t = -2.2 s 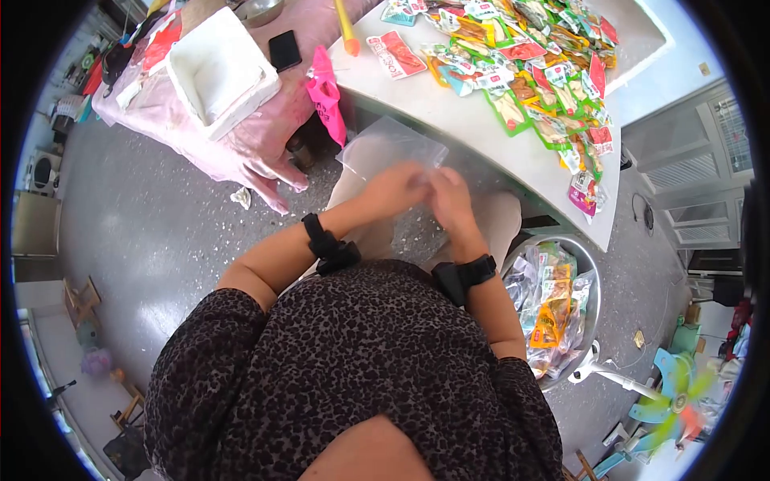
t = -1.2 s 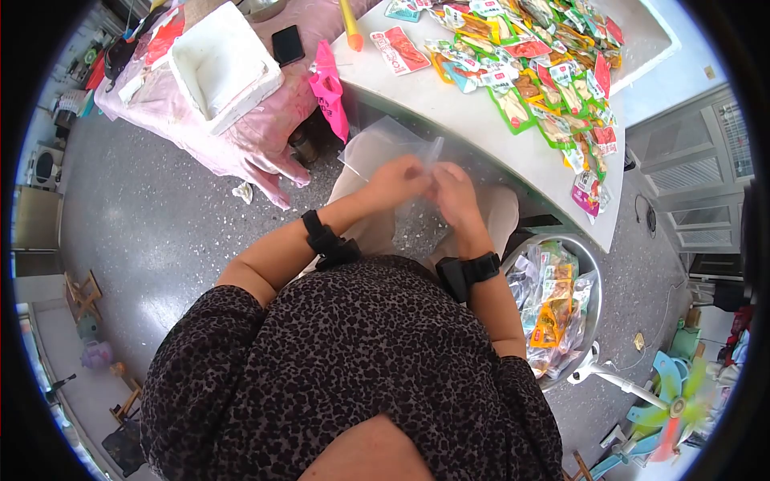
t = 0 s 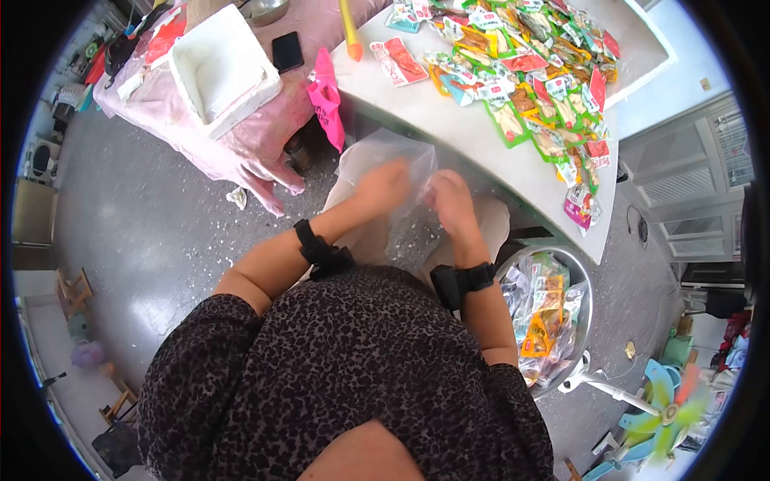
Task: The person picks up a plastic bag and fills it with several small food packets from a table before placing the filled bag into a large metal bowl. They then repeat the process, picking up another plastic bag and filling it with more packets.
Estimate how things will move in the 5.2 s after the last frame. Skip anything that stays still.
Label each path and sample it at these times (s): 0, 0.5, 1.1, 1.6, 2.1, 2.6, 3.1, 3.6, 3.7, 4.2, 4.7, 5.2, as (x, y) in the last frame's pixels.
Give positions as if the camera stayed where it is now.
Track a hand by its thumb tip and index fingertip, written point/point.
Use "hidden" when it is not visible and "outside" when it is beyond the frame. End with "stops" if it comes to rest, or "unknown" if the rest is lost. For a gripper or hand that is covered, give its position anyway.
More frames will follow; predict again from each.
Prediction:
clear plastic zip bag: (387, 166) (341, 124) (351, 121) (344, 124) (346, 119) (432, 67) (437, 94) (448, 100) (453, 100) (453, 101) (448, 87) (448, 79)
red snack packet: (398, 61) (398, 61) (388, 51) (396, 84) (435, 94) (496, 125) (476, 146) (475, 146) (472, 138) (448, 119) (420, 88) (420, 82)
left hand: (406, 175)/(405, 172) (383, 154)/(381, 151) (380, 159)/(377, 156) (377, 160)/(376, 155) (373, 152)/(369, 150) (430, 99)/(429, 98) (445, 115)/(440, 115) (453, 121)/(449, 120) (459, 126)/(458, 122) (460, 131)/(465, 129) (442, 126)/(446, 115) (444, 125)/(444, 120)
right hand: (434, 177)/(428, 179) (413, 144)/(409, 148) (382, 73)/(400, 60) (401, 120)/(409, 106) (455, 108)/(451, 100) (510, 141)/(509, 123) (492, 152)/(485, 141) (487, 146)/(480, 133) (481, 137)/(475, 125) (468, 142)/(465, 139) (492, 108)/(491, 103) (542, 98)/(545, 96)

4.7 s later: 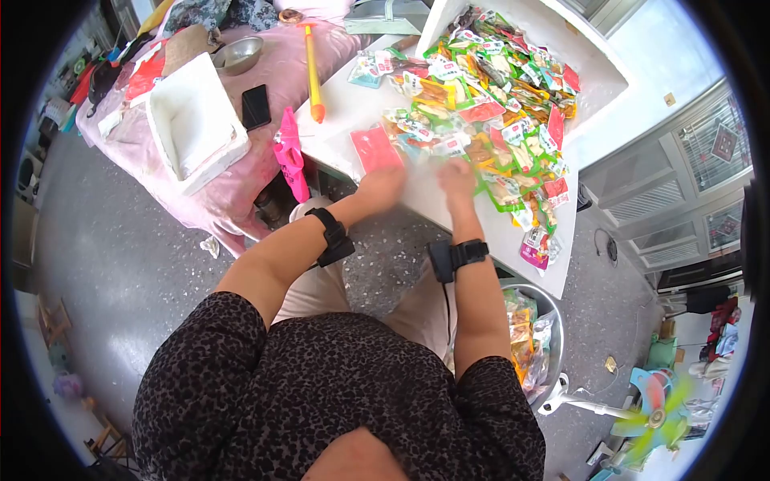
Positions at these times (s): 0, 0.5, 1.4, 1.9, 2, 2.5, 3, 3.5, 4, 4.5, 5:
clear plastic zip bag: (403, 150) (403, 143) (402, 153) (399, 159) (398, 160) (398, 160) (396, 163) (397, 161) (394, 157) (384, 154) (392, 147)
red snack packet: (498, 139) (496, 135) (481, 160) (456, 189) (449, 203) (436, 238) (452, 221) (437, 207) (411, 172) (360, 158) (357, 152)
left hand: (398, 187)/(402, 176) (400, 186)/(400, 182) (397, 186)/(399, 179) (412, 194)/(416, 178) (414, 204)/(418, 191) (414, 222)/(417, 218) (398, 201)/(395, 187) (397, 191)/(397, 188) (404, 190)/(408, 181) (398, 193)/(402, 181) (394, 190)/(396, 183)
right hand: (446, 167)/(445, 162) (497, 147)/(501, 145) (518, 165)/(513, 160) (493, 191)/(490, 187) (488, 206)/(484, 202) (463, 245)/(452, 236) (470, 233)/(470, 221) (456, 209)/(453, 201) (426, 174)/(425, 166) (401, 172)/(391, 170) (468, 144)/(468, 139)

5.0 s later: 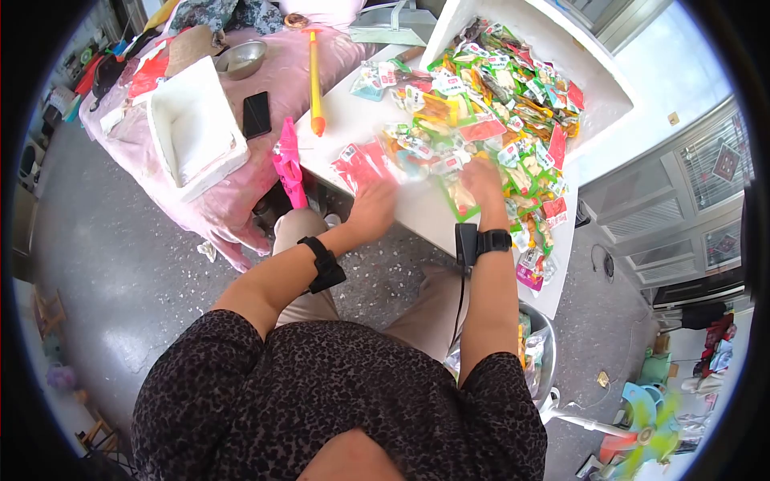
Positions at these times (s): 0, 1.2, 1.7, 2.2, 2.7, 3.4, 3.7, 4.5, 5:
clear plastic zip bag: (391, 166) (385, 170) (385, 178) (385, 178) (386, 177) (384, 181) (384, 181) (388, 180) (372, 206)
red snack packet: (482, 130) (463, 187) (401, 254) (427, 252) (440, 233) (391, 187) (383, 175) hidden hidden
left hand: (391, 209)/(393, 202) (406, 211)/(405, 201) (396, 225)/(406, 224) (413, 227)/(421, 218) (395, 213)/(394, 202) (400, 221)/(400, 213) (395, 221)/(398, 213) (369, 197)/(381, 185) (376, 161)/(388, 167)
right hand: (468, 164)/(468, 159) (491, 201)/(496, 192) (409, 287)/(406, 276) (442, 260)/(441, 246) (448, 241)/(449, 230) (403, 210)/(400, 203) (406, 199)/(406, 192) (439, 205)/(444, 200) (427, 203)/(429, 189)

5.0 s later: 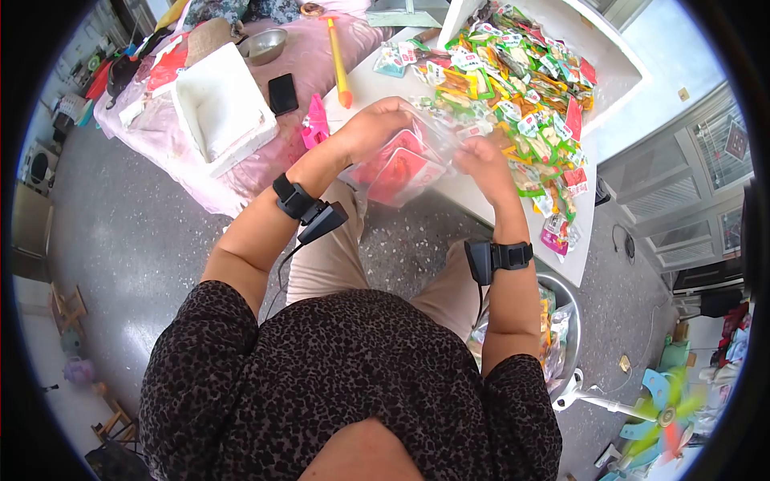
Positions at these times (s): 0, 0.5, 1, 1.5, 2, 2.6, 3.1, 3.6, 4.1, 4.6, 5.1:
clear plastic zip bag: (407, 156) (448, 170) (455, 178) (453, 230) (544, 289) (539, 380) (513, 383) (498, 340) hidden hidden hidden
left hand: (409, 116)/(420, 121) (425, 142)/(433, 140) (435, 164)/(438, 166) (437, 209)/(439, 210) (410, 211)/(413, 212) (383, 208)/(382, 209) (384, 209)/(383, 209) (379, 203)/(378, 203) (317, 146)/(317, 143) (230, 138)/(225, 131) (231, 131)/(227, 125)
right hand: (457, 156)/(457, 144) (482, 163)/(481, 161) (499, 189)/(501, 186) (480, 248)/(481, 245) (558, 309)/(555, 307) (540, 383)/(537, 386) (524, 388)/(522, 389) (521, 332)/(520, 330) (493, 252)/(500, 245) (480, 252)/(487, 242) (479, 251)/(484, 243)

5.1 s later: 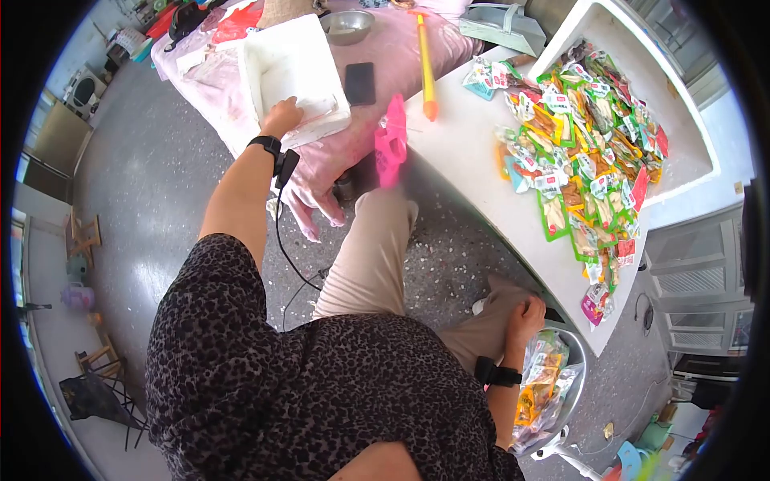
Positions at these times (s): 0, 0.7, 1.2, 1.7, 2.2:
clear plastic zip bag: hidden (299, 92) (410, 173) (437, 235) (443, 232)
left hand: (297, 109)/(294, 101) (294, 88)/(291, 91) (412, 198)/(411, 202) (450, 245)/(446, 252) (464, 270)/(466, 253)
right hand: (524, 304)/(531, 298) (523, 303)/(529, 297) (493, 262)/(495, 254) (476, 256)/(472, 255) (477, 253)/(469, 249)

